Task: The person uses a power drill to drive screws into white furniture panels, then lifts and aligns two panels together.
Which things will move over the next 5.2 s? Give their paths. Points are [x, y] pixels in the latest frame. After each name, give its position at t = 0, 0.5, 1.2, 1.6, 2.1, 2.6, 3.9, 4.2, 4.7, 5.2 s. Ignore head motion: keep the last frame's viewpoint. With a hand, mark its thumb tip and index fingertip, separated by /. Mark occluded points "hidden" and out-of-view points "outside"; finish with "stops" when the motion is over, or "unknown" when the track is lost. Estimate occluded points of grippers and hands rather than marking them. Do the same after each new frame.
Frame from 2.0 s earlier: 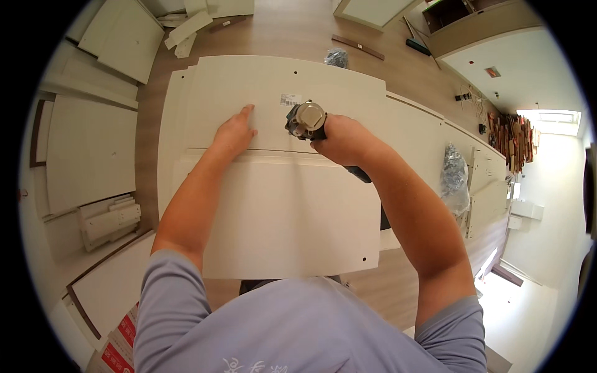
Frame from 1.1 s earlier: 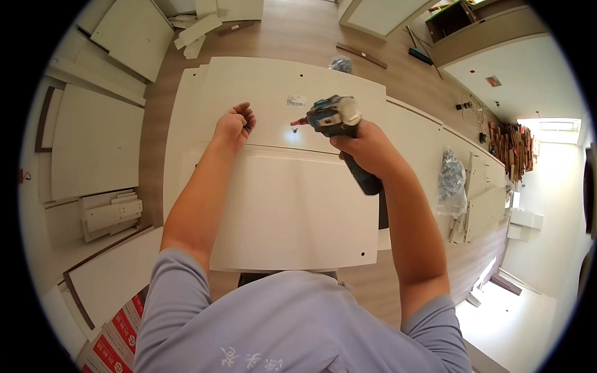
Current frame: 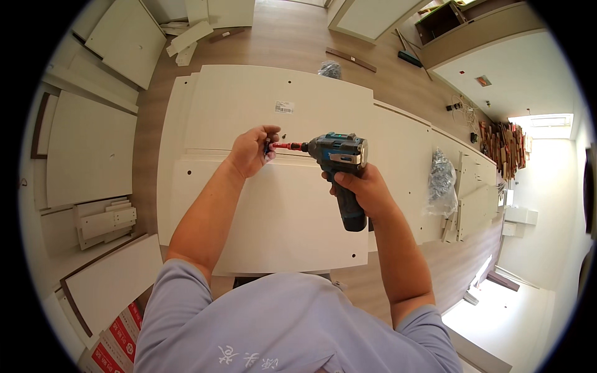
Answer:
cordless power drill: [340, 159] [336, 160] [333, 148] [329, 95] [313, 62] [313, 59] [406, 194] [424, 263] [415, 247] [399, 204]
dark connector screw: [268, 146] [273, 139] [282, 121] [292, 85] stops
left hand: [265, 129]/[276, 130] [267, 128]/[271, 123] [276, 117]/[283, 116] [268, 134]/[263, 116] [270, 138]/[265, 118] [270, 140]/[264, 116] [268, 137]/[277, 110] [270, 125]/[290, 102] [264, 127]/[279, 106] [267, 122]/[285, 104]
right hand: [337, 176]/[331, 164] [332, 176]/[328, 167] [326, 160]/[324, 152] [320, 102]/[321, 102] [308, 72]/[313, 73] [306, 69]/[311, 71] [399, 203]/[400, 193] [418, 266]/[420, 257] [409, 251]/[411, 242] [399, 215]/[409, 201]

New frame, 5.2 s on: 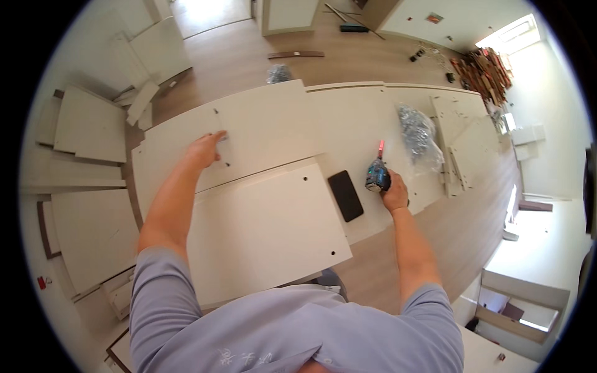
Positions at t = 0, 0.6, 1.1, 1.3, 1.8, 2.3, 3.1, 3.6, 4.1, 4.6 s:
barcode sticker: [223, 137] [226, 137] [225, 139] [226, 138] [189, 134] [184, 156] [178, 160] stops
left hand: [215, 157]/[223, 133] [221, 136]/[226, 133] [220, 138]/[223, 134] [223, 138]/[225, 133] [186, 132]/[186, 132] [181, 151]/[166, 150] [257, 198]/[257, 190] [353, 241]/[352, 227] [331, 280]/[329, 274] [302, 310]/[299, 307]
right hand: [383, 188]/[388, 171] [309, 157]/[300, 139] [310, 157]/[299, 142] [309, 157]/[298, 142] [310, 160]/[299, 143] [308, 159]/[299, 141] [325, 205]/[312, 205] [390, 206]/[386, 209] [409, 182]/[400, 178] [364, 262]/[361, 264]

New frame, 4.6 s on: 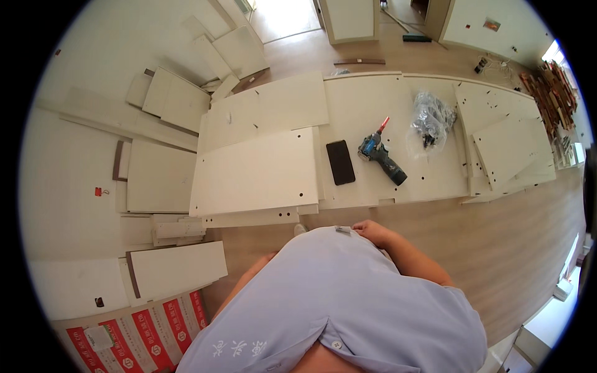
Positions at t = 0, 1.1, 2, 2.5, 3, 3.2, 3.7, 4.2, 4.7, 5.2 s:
white panel with four corner holes: [254, 173] [254, 173] [251, 172] [257, 180] [291, 173] [316, 170] [371, 222] [366, 275] [412, 255] [428, 219]
left hand: [280, 258]/[281, 257] [256, 246]/[257, 245] [204, 192]/[210, 195] [200, 202]/[201, 201] [216, 175]/[222, 172] [230, 172]/[232, 166] [274, 224]/[271, 210] [301, 257]/[303, 247] [294, 283]/[292, 280] [320, 335]/[316, 335]
right hand: [351, 234]/[350, 237] [327, 246]/[332, 246] [329, 176]/[334, 177] [324, 198]/[343, 198] [366, 223]/[367, 215] [393, 231]/[398, 217] [440, 250]/[447, 229] [426, 313]/[430, 305] [423, 268]/[419, 262] [432, 228]/[428, 224]

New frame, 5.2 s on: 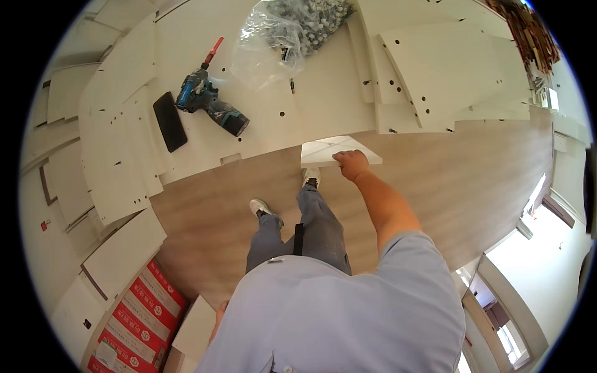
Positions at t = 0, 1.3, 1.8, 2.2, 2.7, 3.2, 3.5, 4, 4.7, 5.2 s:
white panel with four corner holes: [336, 151] [301, 140] stops
white panel with paired holes and two pins: [110, 166] [110, 166] [108, 175] [113, 186] [118, 200] [103, 217] [86, 221] [85, 167] [85, 204] [89, 203]
left hand: [233, 303]/[232, 300] [171, 234]/[172, 230] [112, 210]/[116, 209] [128, 232]/[129, 228] [124, 233]/[131, 231] [103, 245]/[106, 234] [69, 245]/[72, 229] [77, 199]/[75, 192] [63, 249]/[68, 234] [61, 245]/[66, 229]
right hand: [342, 164]/[336, 159] [308, 180]/[310, 173] [174, 196]/[181, 187] [169, 194]/[177, 192] [165, 200]/[172, 197] [132, 209]/[138, 200] [75, 211]/[82, 194] [86, 149]/[95, 135] [52, 218]/[58, 190] [66, 240]/[73, 205]

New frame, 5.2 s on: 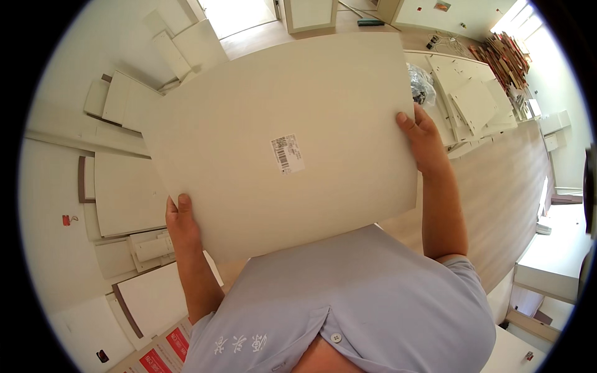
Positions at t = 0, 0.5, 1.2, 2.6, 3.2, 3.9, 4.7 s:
white panel with paired holes and two pins: [287, 149] [287, 153] [283, 161] [285, 151] [286, 190] [297, 204] [284, 192]
left hand: [181, 192]/[185, 186] [180, 200]/[185, 192] [180, 211]/[184, 202] [192, 204]/[180, 194] [174, 202]/[170, 200] [217, 223]/[214, 216] [209, 215]/[212, 209]
right hand: [399, 110]/[391, 102] [399, 120]/[392, 112] [392, 124]/[384, 116] [400, 124]/[399, 107] [392, 156]/[398, 143] [376, 189]/[376, 176] [357, 166]/[355, 155]

